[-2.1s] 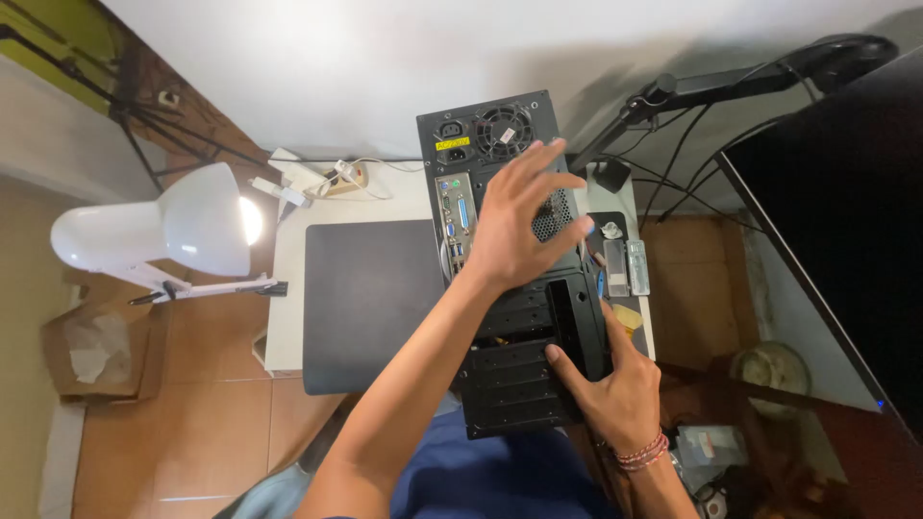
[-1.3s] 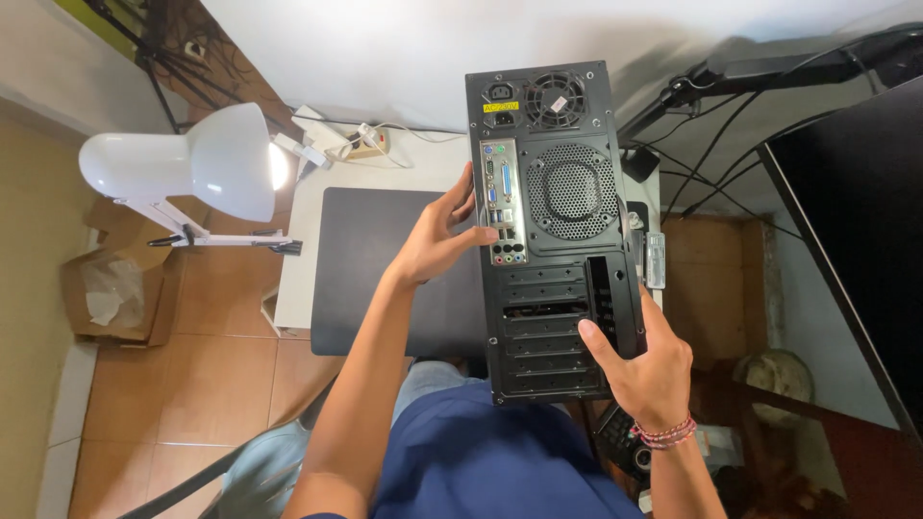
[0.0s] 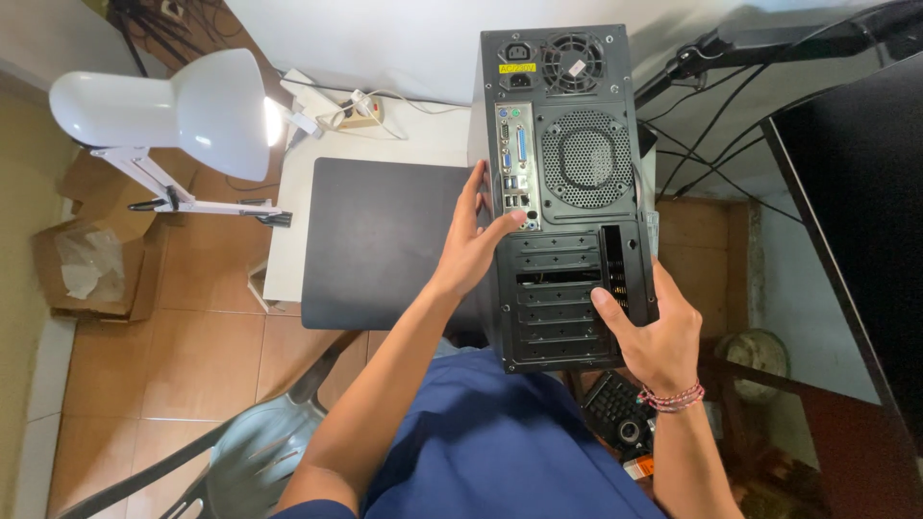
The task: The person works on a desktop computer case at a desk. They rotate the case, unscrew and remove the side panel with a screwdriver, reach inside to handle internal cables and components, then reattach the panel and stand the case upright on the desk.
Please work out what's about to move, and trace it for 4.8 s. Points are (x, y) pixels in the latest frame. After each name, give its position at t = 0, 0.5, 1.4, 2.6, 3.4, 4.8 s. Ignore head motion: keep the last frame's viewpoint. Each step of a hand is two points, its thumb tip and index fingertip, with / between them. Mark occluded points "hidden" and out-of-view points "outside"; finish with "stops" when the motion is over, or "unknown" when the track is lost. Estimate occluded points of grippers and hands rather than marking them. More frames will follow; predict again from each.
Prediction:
black desktop computer case: (567, 209) (560, 212) (555, 201) (557, 195) (553, 207) (553, 222)
left hand: (519, 215)/(480, 163) (523, 266)/(479, 186) (502, 264)/(472, 185) (458, 168)/(471, 161) (474, 175)/(471, 139) (491, 173)/(479, 123)
right hand: (597, 289)/(627, 243) (595, 290)/(630, 245) (649, 211)/(640, 224) (646, 153)/(638, 132) (625, 162)/(622, 143) (625, 210)/(591, 200)

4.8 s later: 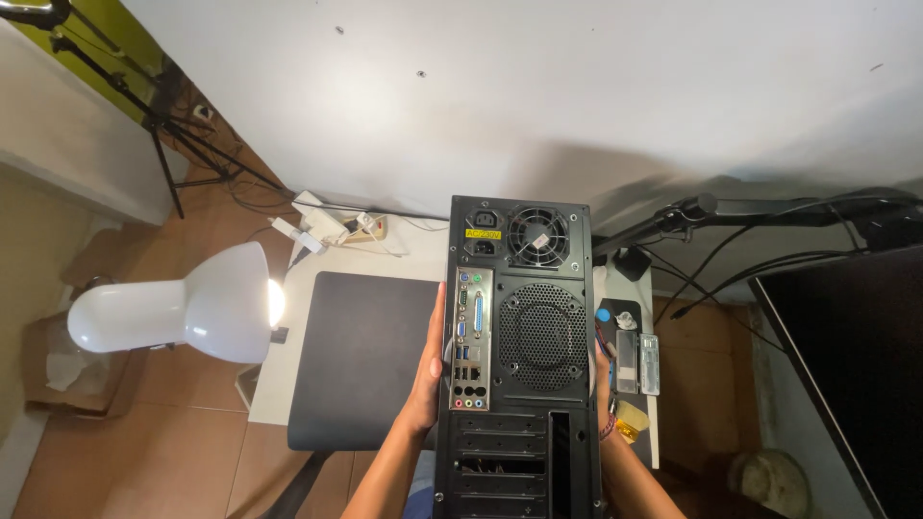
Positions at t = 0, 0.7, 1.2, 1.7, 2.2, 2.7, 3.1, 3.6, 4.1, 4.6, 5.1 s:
black desktop computer case: (519, 375) (500, 367) (498, 365) (493, 366) (503, 377) (496, 374) (492, 377) (508, 383) (512, 378) (522, 374) (522, 375)
left hand: (437, 363)/(442, 286) (424, 363)/(430, 291) (429, 362)/(433, 289) (419, 345)/(421, 296) (478, 370)/(442, 312) (595, 432)/(533, 324) (568, 425)/(533, 326) (571, 425)/(539, 324) (575, 422)/(539, 321) stops
right hand: (601, 351)/(568, 334) (561, 359)/(565, 325) (555, 355)/(564, 324) (574, 332)/(558, 292) (572, 329)/(558, 302) (566, 329)/(553, 305) (562, 334)/(550, 309) (529, 380)/(527, 370) (577, 404)/(576, 405) (611, 398)/(611, 391) (609, 393)/(612, 393)

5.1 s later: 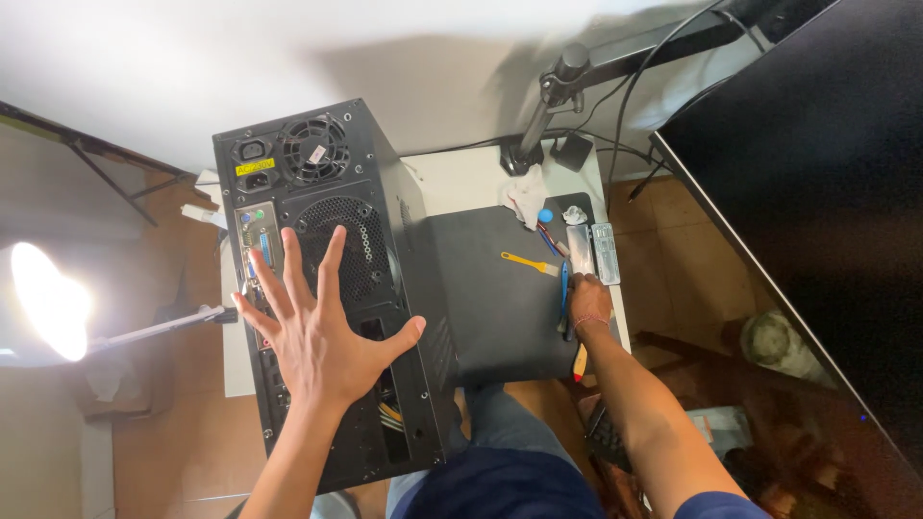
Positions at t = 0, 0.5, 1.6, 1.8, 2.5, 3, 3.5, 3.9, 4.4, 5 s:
black desktop computer case: (332, 296) (328, 315) (328, 327) stops
small case screw: hidden hidden (410, 179) (389, 156) (374, 165) (376, 163) (372, 160) stops
left hand: (425, 325)/(337, 227) (423, 330)/(329, 238) (424, 345)/(390, 270) (414, 342)/(391, 270) (417, 333)/(394, 263) stops
right hand: (570, 286)/(574, 285) (564, 285)/(571, 276) (413, 187)/(419, 175) (390, 170)/(397, 151) (377, 169)/(381, 157) (380, 167)/(384, 157) (376, 160)/(381, 153) (365, 167)/(373, 156) (370, 161)/(386, 159) (357, 161)/(386, 165)

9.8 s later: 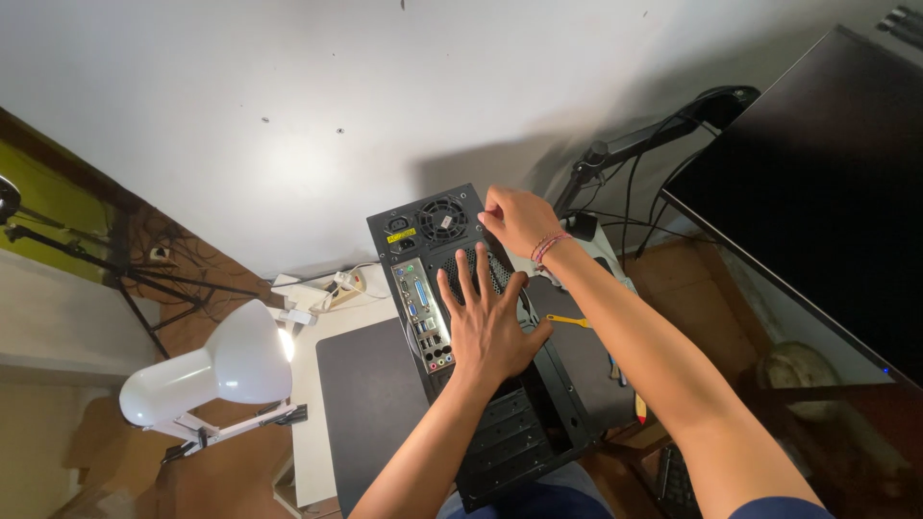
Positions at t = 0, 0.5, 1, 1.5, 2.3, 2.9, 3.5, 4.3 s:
black desktop computer case: (470, 340) (471, 343) (468, 339) (467, 332) (481, 322) (477, 336) (473, 343) (472, 347)
small case screw: hidden hidden hidden hidden hidden hidden (547, 327) (571, 400)
right hand: (481, 216)/(495, 212) (487, 221)/(488, 218) (502, 218)/(517, 236) (570, 383)/(577, 389) (607, 341)/(613, 340) (601, 333)/(607, 334) (557, 331)/(551, 324) (576, 409)/(578, 398)

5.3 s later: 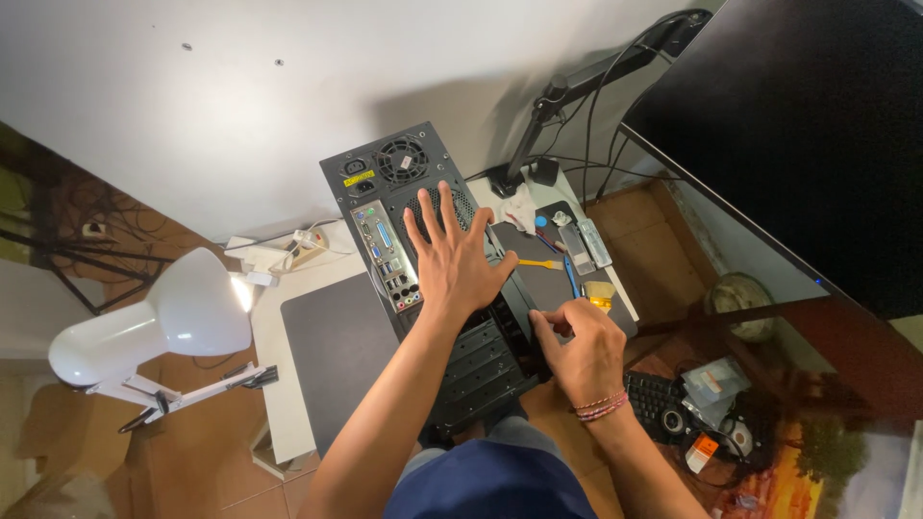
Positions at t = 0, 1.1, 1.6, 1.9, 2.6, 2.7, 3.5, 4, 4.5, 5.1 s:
black desktop computer case: (436, 280) (433, 280) (435, 281) (439, 280) (437, 282) (437, 283) (434, 281) (433, 273) (442, 257) (449, 248)
right hand: (536, 315)/(552, 324) (538, 320)/(546, 315) (546, 306)/(566, 310) (543, 319)/(546, 308) (542, 318)/(546, 309) (537, 320)/(552, 318) (545, 308)/(560, 326) (540, 342)/(543, 355) (575, 322)/(585, 324) (586, 319)/(604, 314)

